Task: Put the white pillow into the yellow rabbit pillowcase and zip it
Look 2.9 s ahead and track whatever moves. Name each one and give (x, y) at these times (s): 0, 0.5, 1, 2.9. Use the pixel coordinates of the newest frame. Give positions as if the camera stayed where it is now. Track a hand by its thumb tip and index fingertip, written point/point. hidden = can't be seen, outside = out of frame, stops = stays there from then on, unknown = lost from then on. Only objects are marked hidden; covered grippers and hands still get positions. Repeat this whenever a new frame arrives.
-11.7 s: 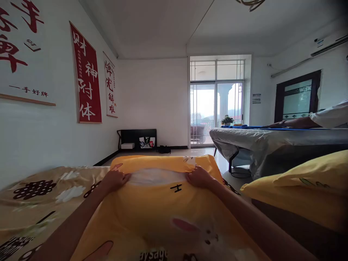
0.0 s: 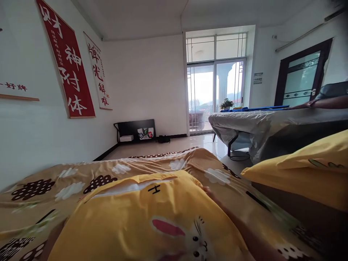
yellow rabbit pillowcase: (150, 219) (158, 224) (161, 214) (159, 192)
white pillow: (128, 189) (143, 195) (143, 189) hidden
right hand: (204, 188)/(200, 192) (214, 207)/(219, 218) (191, 153)/(192, 147) (201, 178)/(195, 175)

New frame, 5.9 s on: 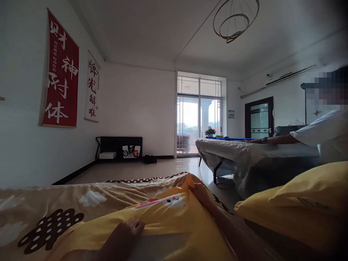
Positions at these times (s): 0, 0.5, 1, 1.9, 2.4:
yellow rabbit pillowcase: (147, 228) (135, 234) (150, 242) (145, 257) outside
left hand: (132, 232)/(141, 234) outside (156, 194)/(157, 203) (152, 197)/(141, 211) (148, 197)/(144, 207)
right hand: (188, 187)/(191, 194) (199, 172)/(200, 181) (212, 172)/(211, 180) (220, 200)/(224, 214) (203, 175)/(210, 187)

